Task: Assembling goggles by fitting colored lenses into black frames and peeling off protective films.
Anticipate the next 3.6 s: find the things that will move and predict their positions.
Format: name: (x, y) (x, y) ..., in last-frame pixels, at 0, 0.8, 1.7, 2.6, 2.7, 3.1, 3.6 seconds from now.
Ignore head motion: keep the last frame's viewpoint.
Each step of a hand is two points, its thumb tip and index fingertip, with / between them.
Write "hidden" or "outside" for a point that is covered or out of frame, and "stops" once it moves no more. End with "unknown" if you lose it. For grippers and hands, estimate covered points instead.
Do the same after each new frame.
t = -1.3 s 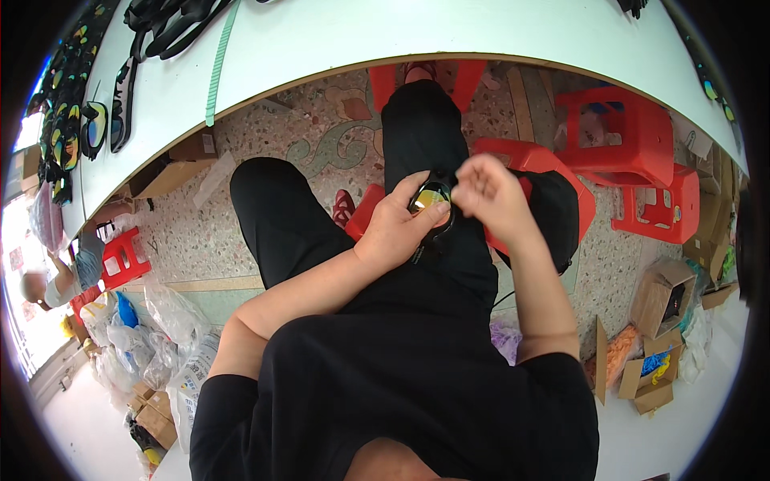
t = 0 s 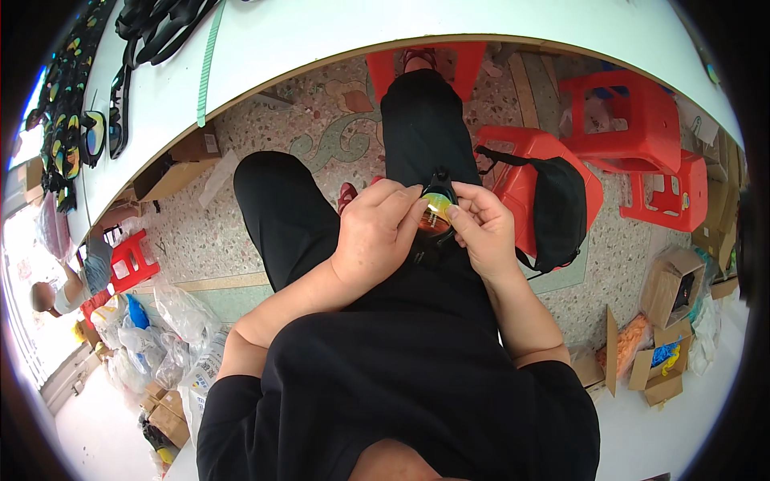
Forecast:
black goggles with iridescent lens: (436, 216) (440, 222) (437, 225) (439, 212) (439, 219) (451, 229) (460, 232)
left hand: (421, 204)/(420, 191) (432, 197)/(430, 197) (422, 238)/(404, 229) (394, 186)/(392, 179) (403, 187)/(401, 182) (431, 200)/(435, 185) (450, 206)/(443, 203)
right hand: (448, 212)/(447, 185) (460, 194)/(466, 194) (436, 232)/(459, 208) (426, 246)/(470, 196) (419, 255)/(465, 202) (474, 206)/(471, 188) (472, 207)/(477, 201)

